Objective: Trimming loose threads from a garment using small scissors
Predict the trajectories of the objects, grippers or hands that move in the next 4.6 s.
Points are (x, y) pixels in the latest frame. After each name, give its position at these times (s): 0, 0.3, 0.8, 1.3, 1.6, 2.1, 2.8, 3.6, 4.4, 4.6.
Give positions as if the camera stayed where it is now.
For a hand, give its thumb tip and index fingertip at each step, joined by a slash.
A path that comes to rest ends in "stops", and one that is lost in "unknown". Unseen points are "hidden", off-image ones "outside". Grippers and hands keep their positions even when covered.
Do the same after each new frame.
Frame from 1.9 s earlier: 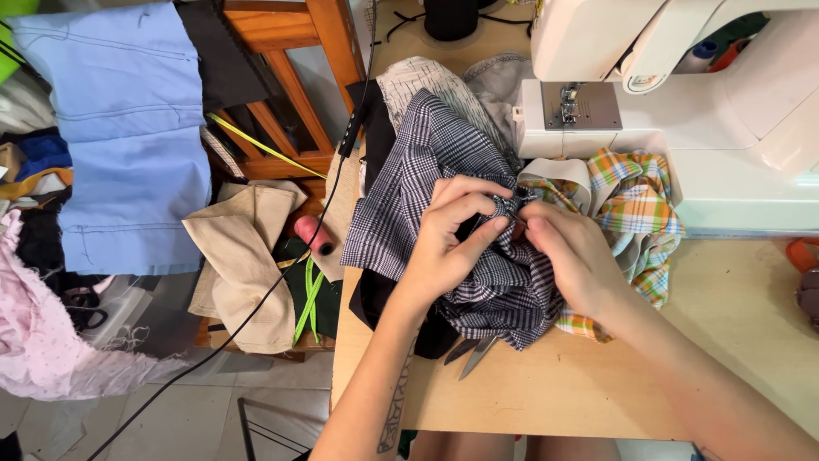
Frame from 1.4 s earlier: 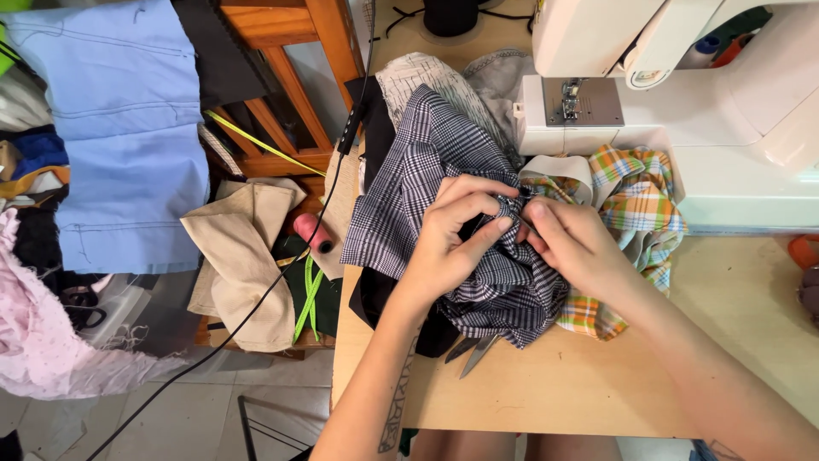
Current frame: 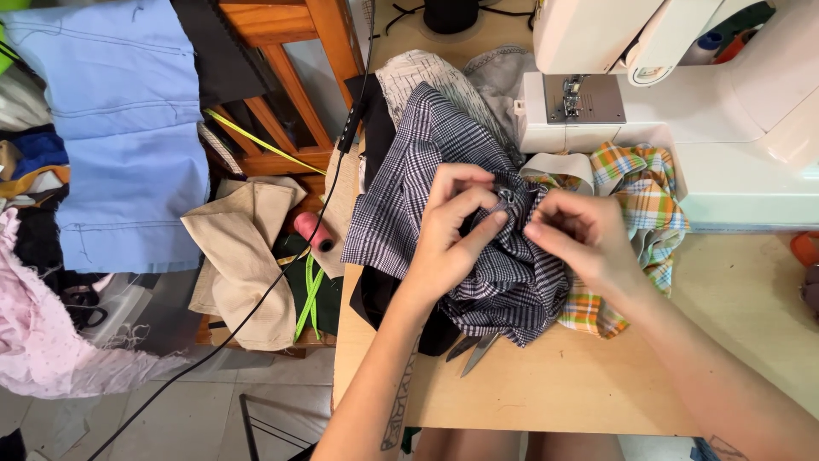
small thread snips with blue handle: (564, 227) (561, 222) (556, 227) (563, 239) (571, 239) (586, 214) (570, 212) (576, 246) hidden hidden
left hand: (501, 211)/(492, 218) (513, 216)/(496, 226) (511, 218)/(499, 226) (501, 215)/(500, 224) (502, 213)/(499, 226) (498, 210)/(494, 230) (509, 214)/(504, 217) (506, 206)/(507, 213) stops
right hand: (527, 226)/(527, 231) (520, 218)/(520, 205) (521, 215)/(529, 211) (528, 223)/(534, 227) (530, 223)/(538, 228) (524, 213)/(551, 211) (525, 211)/(525, 204) (543, 263)/(543, 233) (537, 214)/(511, 220) (537, 215)/(511, 221)

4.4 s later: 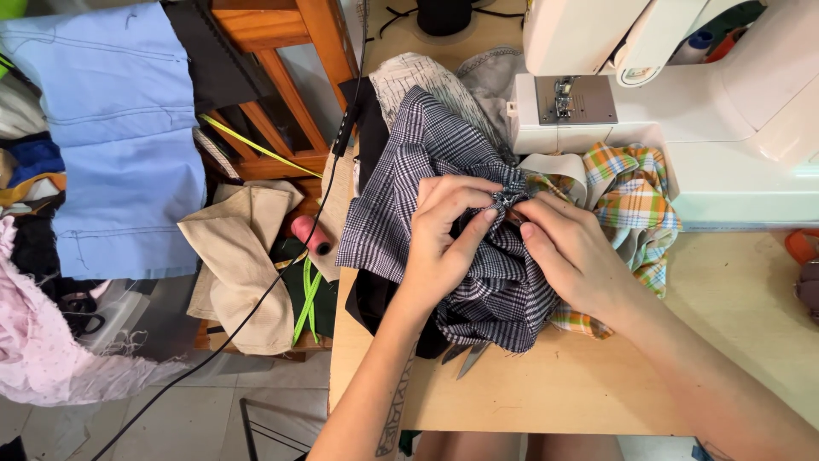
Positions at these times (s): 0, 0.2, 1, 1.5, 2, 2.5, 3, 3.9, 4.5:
small thread snips with blue handle: hidden hidden hidden hidden hidden (556, 228) (557, 216) (559, 215) (563, 210)
left hand: (494, 205)/(498, 213) (494, 206)/(498, 212) (493, 209)/(494, 215) (494, 208)/(493, 216) (490, 207)/(486, 215) (512, 227)/(495, 200) (489, 219)/(525, 216) (505, 215)/(511, 213) (506, 215)/(510, 203)
right hand: (529, 216)/(503, 222) (529, 217)/(503, 223) (521, 217)/(505, 222) (526, 214)/(506, 224) (509, 217)/(508, 223) (518, 210)/(519, 208) (527, 214)/(527, 217) stops

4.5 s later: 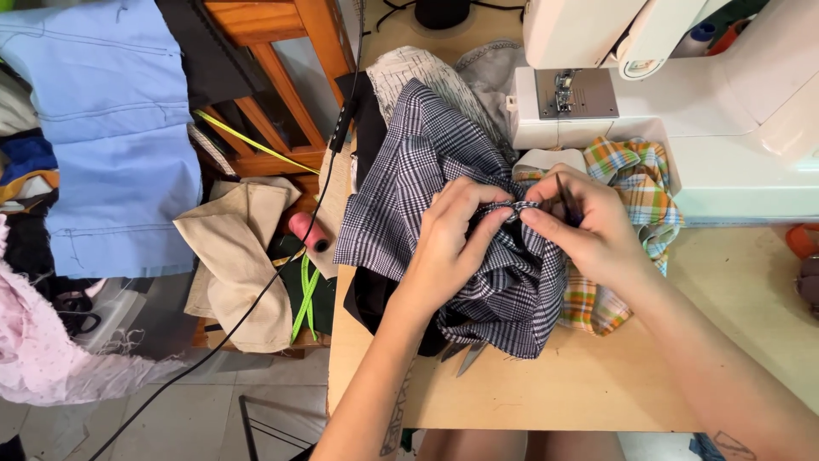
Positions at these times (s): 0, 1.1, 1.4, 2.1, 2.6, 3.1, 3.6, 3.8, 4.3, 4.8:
small thread snips with blue handle: (566, 205) (560, 238) (545, 207) (538, 207) (534, 207) (526, 215) (529, 214) (529, 214) (557, 217) (591, 198)
left hand: (508, 210)/(511, 198) (497, 203)/(499, 208) (495, 199)/(498, 206) (501, 206)/(504, 209) (505, 204)/(510, 205) (509, 213)/(516, 204) (508, 214)/(523, 214) (509, 217)/(519, 216) (504, 207)/(511, 199) (510, 208)/(512, 214)
right hand: (527, 212)/(531, 207) (521, 243)/(537, 203) (536, 202)/(532, 204) (530, 206)/(538, 205) (529, 210)/(529, 216) (522, 214)/(532, 220) (534, 216)/(543, 225) (532, 219)/(543, 224) (541, 208)/(547, 212) (545, 191)/(548, 186)

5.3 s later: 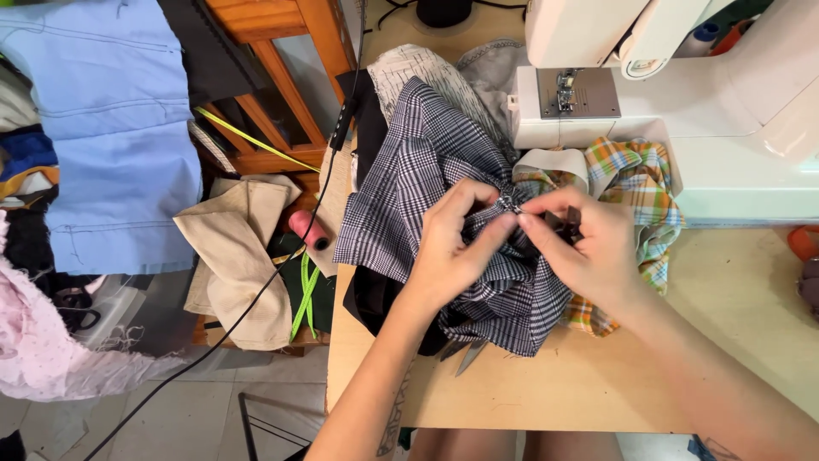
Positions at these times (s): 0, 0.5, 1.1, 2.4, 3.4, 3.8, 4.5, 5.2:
small thread snips with blue handle: (567, 228) (573, 208) (568, 214) (552, 211) (566, 198) (566, 198) (537, 216) (558, 227)
left hand: (510, 215)/(501, 207) (506, 215)/(509, 211) (519, 228)/(506, 216) (501, 210)/(506, 206) (515, 220)/(501, 237) (497, 203)/(493, 219) stops
right hand: (524, 215)/(525, 208) (535, 204)/(535, 204) (524, 212)/(528, 204) (523, 207)/(528, 199) (529, 194)/(530, 192) (559, 191)/(543, 189) (525, 211)/(521, 219) (523, 212)/(514, 218)

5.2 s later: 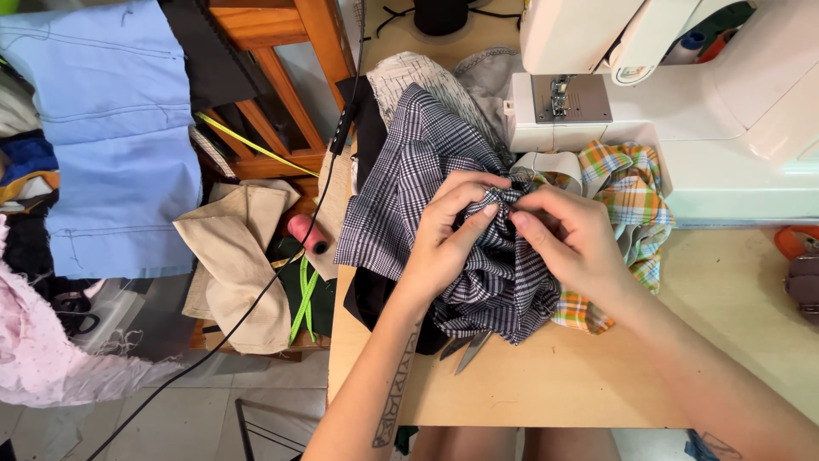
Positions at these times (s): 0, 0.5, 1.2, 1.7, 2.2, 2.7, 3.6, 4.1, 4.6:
small thread snips with blue handle: (553, 227) (555, 226) (583, 212) (553, 228) (568, 208) (566, 212) (515, 213) (537, 233) (515, 210)
left hand: (496, 204)/(490, 216) (500, 204)/(499, 216) (486, 199)/(480, 213) (503, 208)/(495, 202) (510, 217)/(509, 217) (512, 218)/(512, 216) (495, 205)/(500, 206) (490, 203)/(493, 207) (496, 206)/(492, 213)
right hand: (520, 212)/(511, 219) (521, 210)/(515, 217) (537, 206)/(539, 195) (516, 208)/(513, 205) (529, 199)/(524, 208) (525, 203)/(526, 206) (525, 206)/(512, 222) (526, 226)/(510, 232) (517, 213)/(522, 225)

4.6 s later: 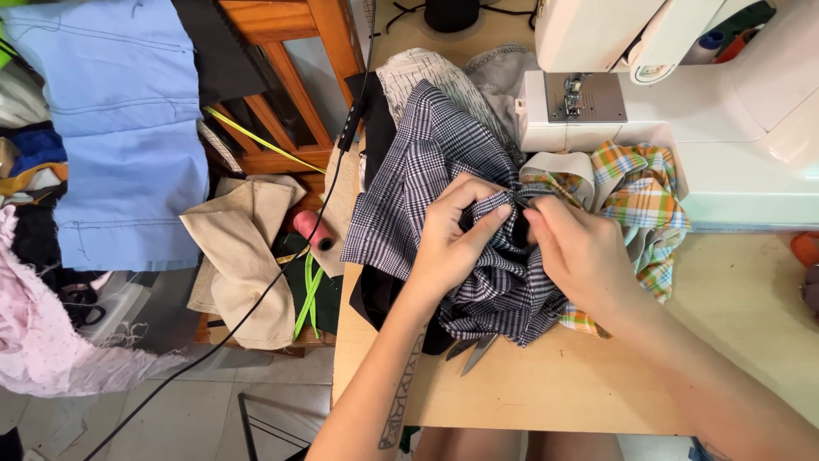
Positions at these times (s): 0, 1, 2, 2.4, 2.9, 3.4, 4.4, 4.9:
small thread snips with blue handle: (526, 210) (530, 203) (603, 191) (578, 205) (584, 195) (544, 212) (543, 220) (532, 224)
left hand: (507, 206)/(503, 213) (511, 210)/(511, 213) (513, 212)/(511, 219) (523, 222)/(508, 213) (519, 219)/(516, 222) (501, 201)/(501, 208) (504, 214)/(502, 215) (508, 217)/(510, 218)
right hand: (528, 214)/(532, 226) (538, 202)/(526, 236) (553, 187)/(555, 193) (531, 208)/(533, 208) (541, 199)/(541, 206) (533, 211)/(530, 224) (528, 216)/(539, 235) (524, 225)/(541, 235)

